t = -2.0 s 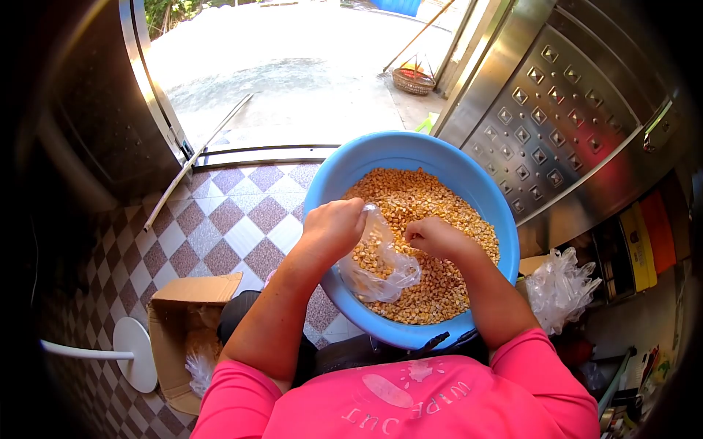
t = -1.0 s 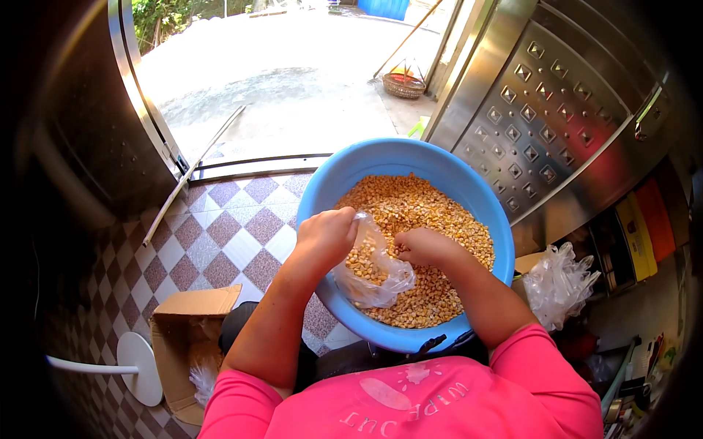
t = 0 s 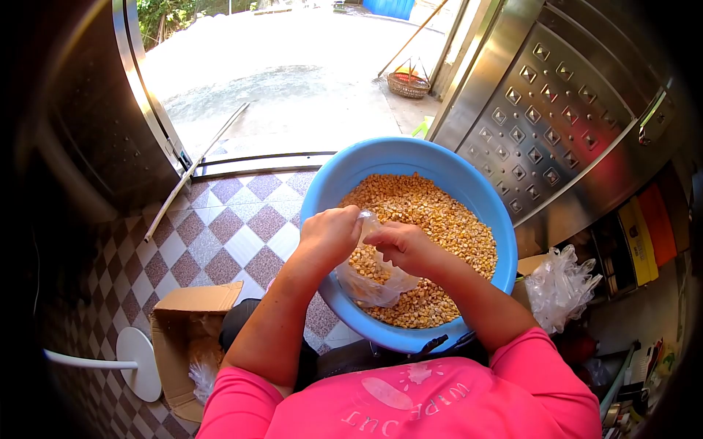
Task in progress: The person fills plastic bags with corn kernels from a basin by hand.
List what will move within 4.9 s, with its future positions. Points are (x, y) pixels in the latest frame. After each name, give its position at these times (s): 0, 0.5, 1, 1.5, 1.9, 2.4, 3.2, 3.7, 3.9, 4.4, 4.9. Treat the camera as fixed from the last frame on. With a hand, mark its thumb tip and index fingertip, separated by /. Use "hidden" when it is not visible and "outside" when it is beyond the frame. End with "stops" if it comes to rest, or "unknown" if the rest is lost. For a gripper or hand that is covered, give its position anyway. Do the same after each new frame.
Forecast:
right hand: (379, 249)/(368, 242) (397, 232)/(394, 226) (409, 258)/(401, 253) (385, 245)/(378, 239) (382, 245)/(371, 239) (401, 264)/(399, 256) (381, 245)/(371, 237) (406, 263)/(398, 254) (407, 261)/(401, 256) (381, 246)/(370, 238) (400, 246)/(394, 233)

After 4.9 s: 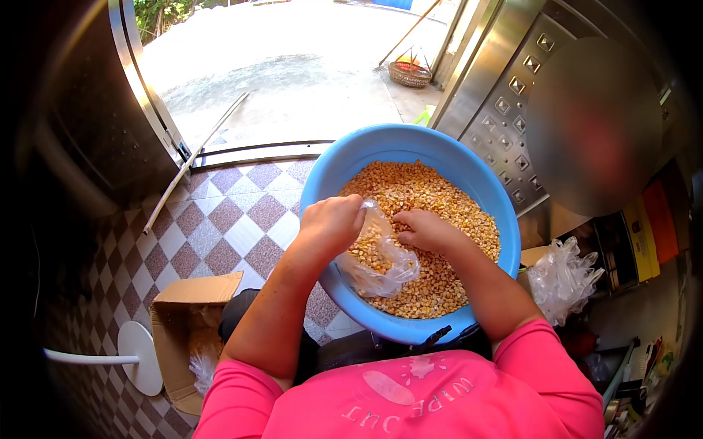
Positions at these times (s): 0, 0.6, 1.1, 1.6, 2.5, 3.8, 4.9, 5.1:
clear plastic bag with corn kernels: (373, 256) (374, 257) (373, 257) (383, 225) (373, 207) (379, 212) (382, 208) (384, 204)
left hand: (362, 209)/(352, 214) (359, 210)/(353, 214) (360, 210)/(353, 215) (364, 183)/(361, 195) (348, 172)/(351, 187) (359, 184)/(355, 199) (358, 181)/(356, 189) (362, 187)/(359, 195)
right hand: (402, 235)/(397, 222) (388, 228)/(383, 222) (393, 246)/(389, 225) (418, 203)/(410, 198) (410, 192)/(402, 182) (406, 234)/(400, 233) (411, 207)/(407, 180) (420, 191)/(416, 164)

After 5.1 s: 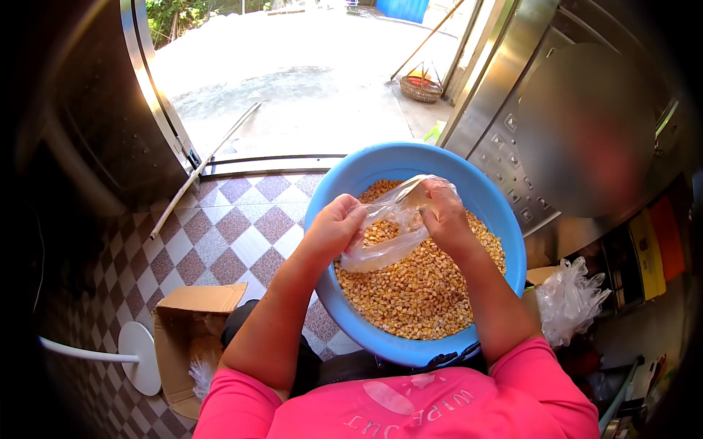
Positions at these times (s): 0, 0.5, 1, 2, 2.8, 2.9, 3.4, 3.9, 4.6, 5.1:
left hand: (366, 208)/(363, 216) (361, 206)/(360, 213) (358, 203)/(358, 211) (361, 206)/(359, 210) (357, 203)/(358, 211) (358, 203)/(358, 211) (359, 204)/(359, 211) (359, 201)/(356, 207) stops
right hand: (425, 212)/(422, 184) (415, 237)/(407, 229) (395, 295)/(386, 292) (406, 223)/(399, 202) (390, 298)/(383, 299) (395, 276)/(385, 275) (403, 222)/(392, 204) (406, 284)/(400, 278) (407, 259)/(398, 256) (406, 222)/(396, 205)

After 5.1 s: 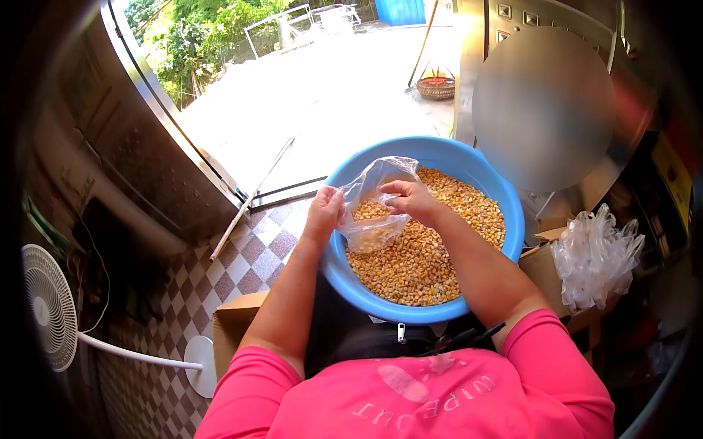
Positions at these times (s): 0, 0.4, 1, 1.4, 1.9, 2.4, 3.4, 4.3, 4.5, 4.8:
right hand: (388, 201)/(380, 190) (420, 227)/(415, 228) (413, 265)/(408, 265) (380, 190)/(373, 186) (411, 173)/(403, 170) (412, 257)/(411, 251) (369, 210)/(364, 200) (403, 263)/(401, 263) (387, 232)/(383, 233) (375, 202)/(374, 191)

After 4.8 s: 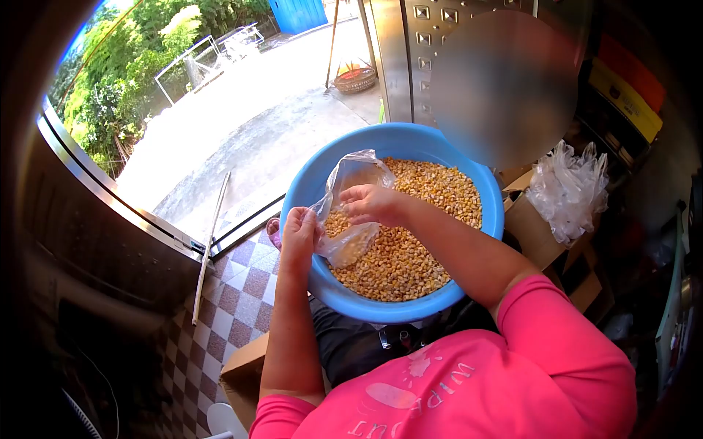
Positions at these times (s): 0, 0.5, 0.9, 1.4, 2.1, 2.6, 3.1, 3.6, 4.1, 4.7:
right hand: (344, 209)/(338, 199) (368, 240)/(367, 243) (385, 275)/(377, 277) (354, 197)/(349, 189) (378, 271)/(380, 267) (384, 270)/(380, 271) (359, 195)/(351, 191) (362, 190)/(352, 187) (390, 282)/(391, 277) (364, 225)/(357, 225)

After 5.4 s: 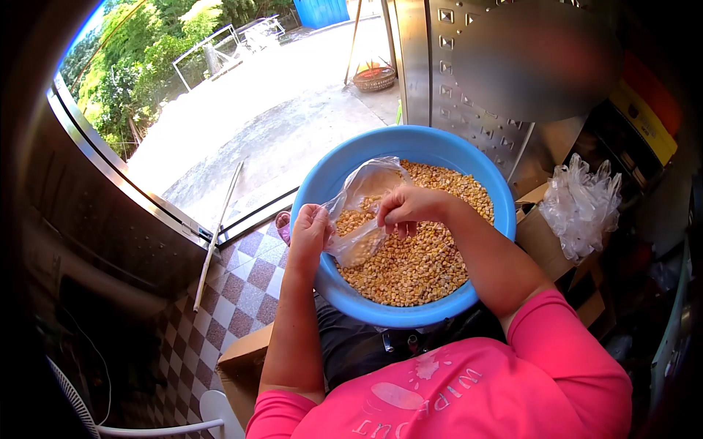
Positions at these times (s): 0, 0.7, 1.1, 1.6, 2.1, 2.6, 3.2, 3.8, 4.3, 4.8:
right hand: (387, 220)/(379, 222) (395, 270)/(389, 275) (369, 208)/(360, 203) (368, 220)/(357, 217) (391, 287)/(379, 289) (374, 220)/(366, 218) (372, 212)/(360, 204) (393, 287)/(384, 289) (372, 217)/(364, 218) (367, 207)/(358, 201)

